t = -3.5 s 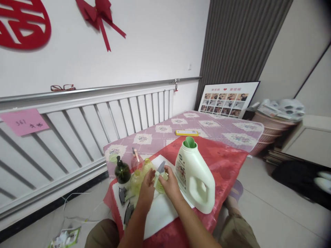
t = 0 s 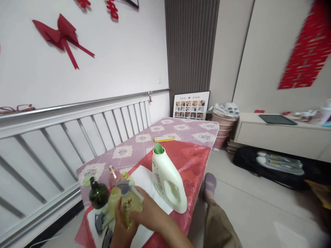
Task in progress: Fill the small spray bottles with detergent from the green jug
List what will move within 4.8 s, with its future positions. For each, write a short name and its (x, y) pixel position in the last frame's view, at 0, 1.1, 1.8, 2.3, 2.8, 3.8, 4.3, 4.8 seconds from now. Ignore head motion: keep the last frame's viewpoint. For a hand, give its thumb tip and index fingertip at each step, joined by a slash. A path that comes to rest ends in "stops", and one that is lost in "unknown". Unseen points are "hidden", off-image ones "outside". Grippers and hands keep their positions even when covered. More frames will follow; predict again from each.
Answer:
amber spray bottle with grey trigger: (130, 203) (180, 150) (168, 148) (163, 142) (163, 142) hidden hidden hidden
round yellow-green bottle: (114, 200) (114, 200) (114, 200) (114, 200) (114, 200) (115, 195) (119, 202) (134, 215)
right hand: (131, 216)/(127, 189) (176, 149)/(181, 142) (163, 151)/(170, 144) (183, 152)/(188, 145) (146, 205)/(144, 196) (140, 231)/(136, 226) outside (181, 192)/(186, 183)

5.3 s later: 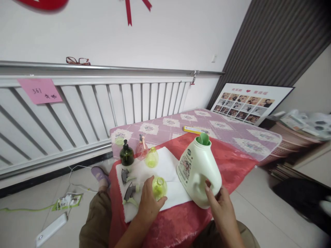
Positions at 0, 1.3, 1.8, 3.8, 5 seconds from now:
round yellow-green bottle: (159, 187) (159, 187) (159, 187) (159, 187) (160, 179)
left hand: (161, 197)/(152, 178) (160, 201)/(148, 177) (144, 151)/(146, 167) (143, 182)/(147, 174) (163, 187)/(152, 170)
right hand: (206, 186)/(208, 182) (204, 202)/(207, 193) (182, 156)/(179, 173) unknown

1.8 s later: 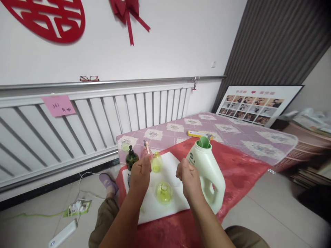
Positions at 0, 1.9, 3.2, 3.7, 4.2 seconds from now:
round yellow-green bottle: (164, 192) (164, 192) (165, 184) stops
pale green detergent jug: (206, 174) hidden hidden (223, 193) (220, 191)
left hand: (147, 155)/(149, 169) (148, 187)/(151, 179) (168, 192)/(157, 175) stops

